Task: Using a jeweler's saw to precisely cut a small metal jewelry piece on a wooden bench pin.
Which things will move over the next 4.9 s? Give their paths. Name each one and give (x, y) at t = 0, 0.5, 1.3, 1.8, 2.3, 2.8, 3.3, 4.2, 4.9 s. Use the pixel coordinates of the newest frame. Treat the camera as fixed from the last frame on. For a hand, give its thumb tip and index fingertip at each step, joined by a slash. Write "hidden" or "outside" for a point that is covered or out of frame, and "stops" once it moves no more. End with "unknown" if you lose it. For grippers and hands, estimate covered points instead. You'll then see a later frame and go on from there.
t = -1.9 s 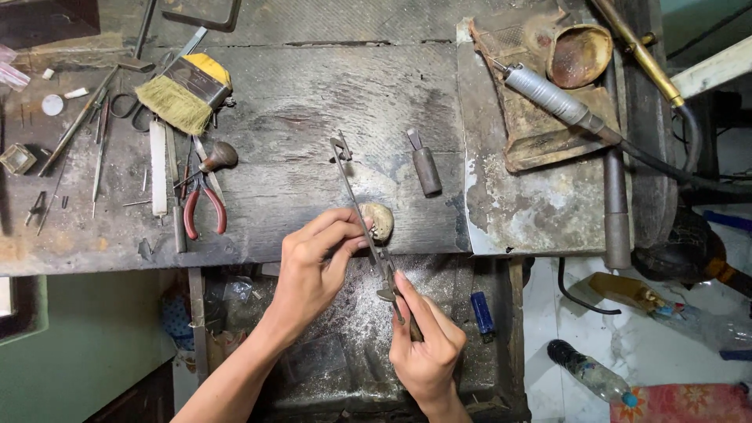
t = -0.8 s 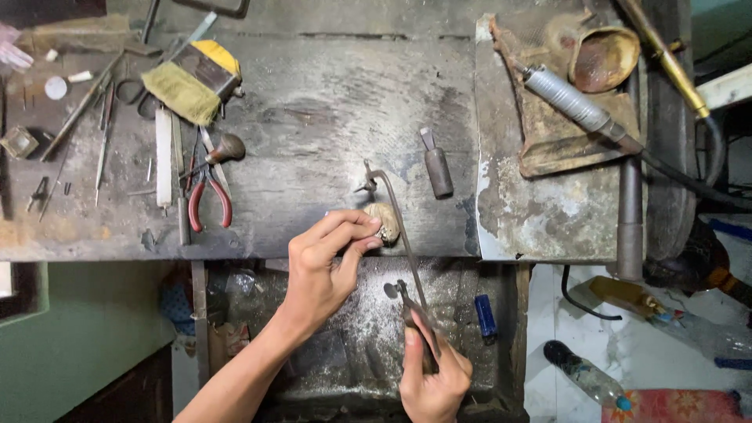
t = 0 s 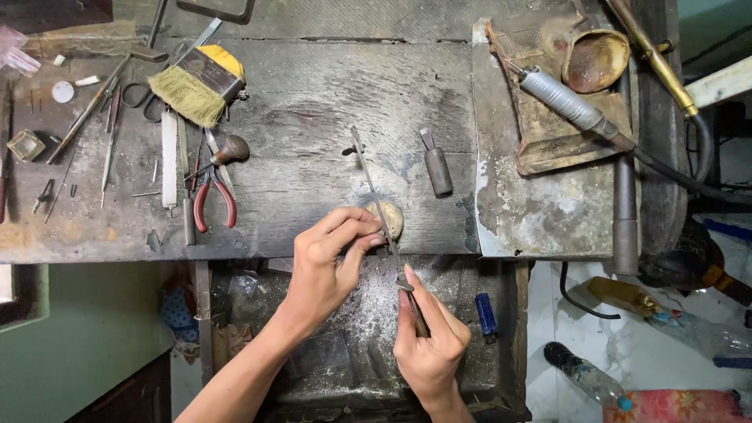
jeweler's saw: (391, 244) (401, 272) (401, 264) (396, 252) (407, 285) (405, 270) (361, 256) (380, 255) (400, 254)
right hand: (403, 294)/(408, 272) (408, 319)/(421, 295) (407, 309)/(414, 292) (402, 302)/(409, 277) (420, 338)/(424, 315) (418, 323)/(428, 297) (407, 302)/(408, 280) (410, 301)/(410, 280) (411, 304)/(416, 286)

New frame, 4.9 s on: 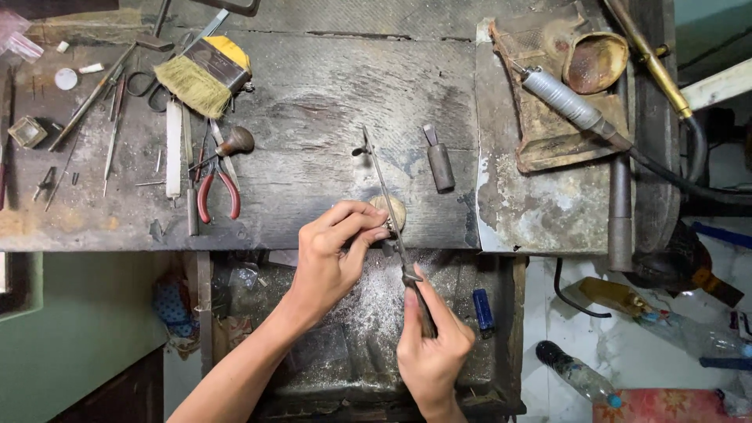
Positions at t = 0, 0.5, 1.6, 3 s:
jeweler's saw: (399, 244) (417, 271) (405, 234) (402, 252)
right hand: (410, 293)/(415, 275) (420, 326)/(424, 306) (413, 292)/(416, 269) (416, 306)/(424, 284)

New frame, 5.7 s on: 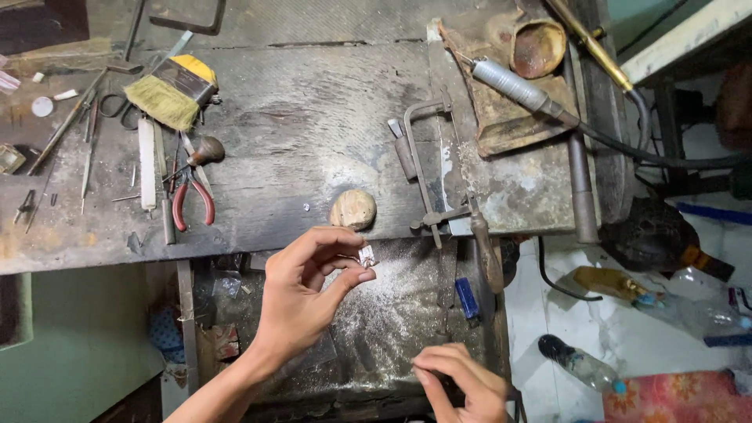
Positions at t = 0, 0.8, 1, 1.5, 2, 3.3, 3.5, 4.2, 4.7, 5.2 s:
jeweler's saw: (435, 207) (435, 207) (435, 207) (435, 207) (432, 203) (427, 264) (395, 278) (360, 313) (469, 276) (461, 261)
small silver ring: (367, 255) (300, 216) (300, 216) (300, 216) (300, 216) (300, 216) (300, 216) (300, 216) (300, 216) (348, 215)
white wax stick: (147, 163) (147, 163) (147, 163) (147, 163) (147, 163) (140, 181) (250, 238) (262, 238) (122, 172) (122, 172)
left hand: (373, 274)/(360, 243) (283, 241)/(280, 252) (274, 258)/(277, 257) (166, 210)/(149, 185) (142, 196)/(134, 185) (107, 204)/(141, 214) (212, 259)/(230, 232) (233, 266)/(263, 242) (188, 198)/(179, 187) (345, 214)/(342, 201)

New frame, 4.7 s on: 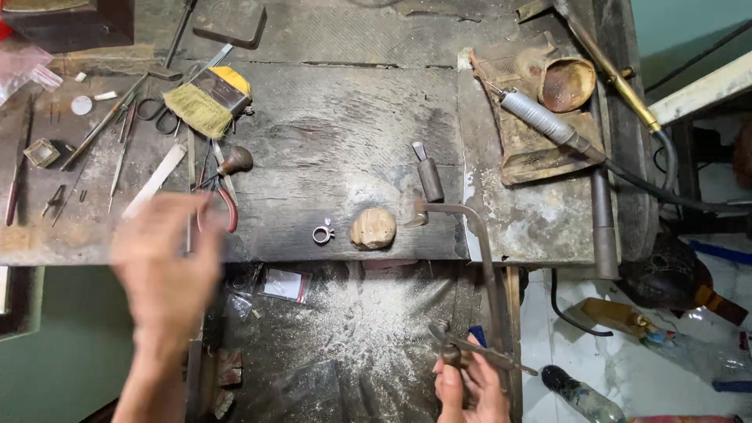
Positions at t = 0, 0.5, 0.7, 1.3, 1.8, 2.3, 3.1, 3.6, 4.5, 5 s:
jeweler's saw: (488, 308) (482, 293) (464, 289) (377, 281) (424, 261) (424, 260) (427, 273) (425, 293) (356, 287) (360, 313)
small silver ring: (322, 235) (374, 237) (378, 241) stops
left hand: (222, 211)/(215, 200) (377, 240)/(374, 226) (375, 242)/(376, 231) (367, 236)/(373, 239) (371, 237)/(370, 233) (372, 236)/(371, 233) (373, 236)/(373, 230) (374, 235)/(372, 230) (377, 243)/(373, 228) (378, 245)/(375, 228)
right hand: (449, 372)/(470, 341) (444, 355)/(466, 327) (430, 350)/(448, 324) (404, 322)/(406, 294) (404, 318)/(406, 292) (406, 320)/(403, 287) (405, 342)/(403, 310) (409, 341)/(407, 320) (395, 318)/(401, 295) (398, 339)/(403, 317)

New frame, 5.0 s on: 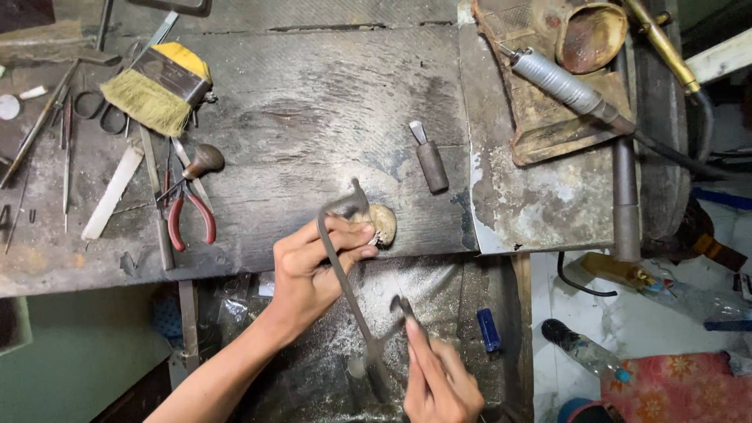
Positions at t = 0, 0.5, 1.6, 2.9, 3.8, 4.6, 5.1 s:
jeweler's saw: (362, 315) (359, 312) (359, 310) (341, 270) (348, 280) (338, 269) (364, 308)
right hand: (405, 347)/(410, 326) (408, 343)/(414, 322) (409, 335)/(411, 320) (402, 311)/(401, 290) (407, 310)/(407, 290) (417, 292)/(409, 273) (428, 330)/(427, 317)

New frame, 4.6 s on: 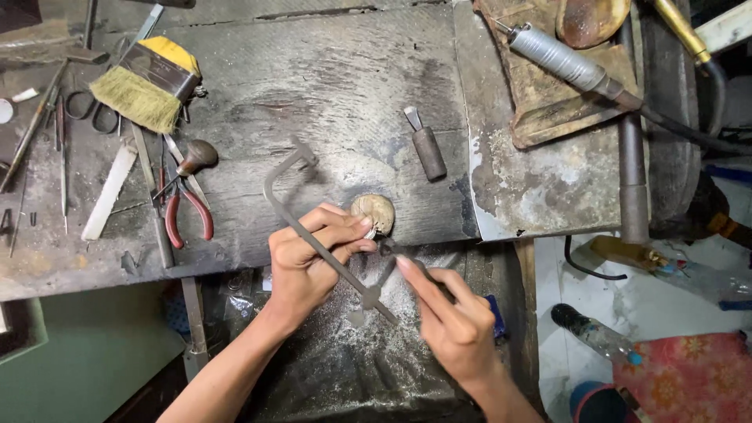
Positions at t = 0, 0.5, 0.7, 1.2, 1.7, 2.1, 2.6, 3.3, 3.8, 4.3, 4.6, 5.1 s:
jeweler's saw: (336, 261) (365, 299) (335, 255) (361, 298) (337, 255) (349, 270) (359, 286) (355, 273) (350, 279) (348, 280) (350, 281) (333, 249)
left hand: (374, 246)/(368, 229) (373, 242)/(367, 225) (372, 244)/(368, 228) (375, 247)/(367, 227) (372, 243)/(369, 231) (373, 245)/(370, 231) (373, 242)/(367, 224) (368, 224)/(368, 216) (374, 239)/(374, 226) (373, 239)/(373, 228) (373, 237)/(371, 226) (374, 243)/(369, 230)
right hand: (417, 281)/(408, 262) (430, 319)/(428, 306) (401, 293)/(400, 274) (419, 329)/(420, 314) (403, 284)/(402, 266) (433, 288)/(420, 272) (431, 302)/(429, 289) (427, 331)/(422, 293) (415, 311)/(422, 292) (410, 314)/(417, 296) (410, 315)/(414, 294) (401, 292)/(401, 272)

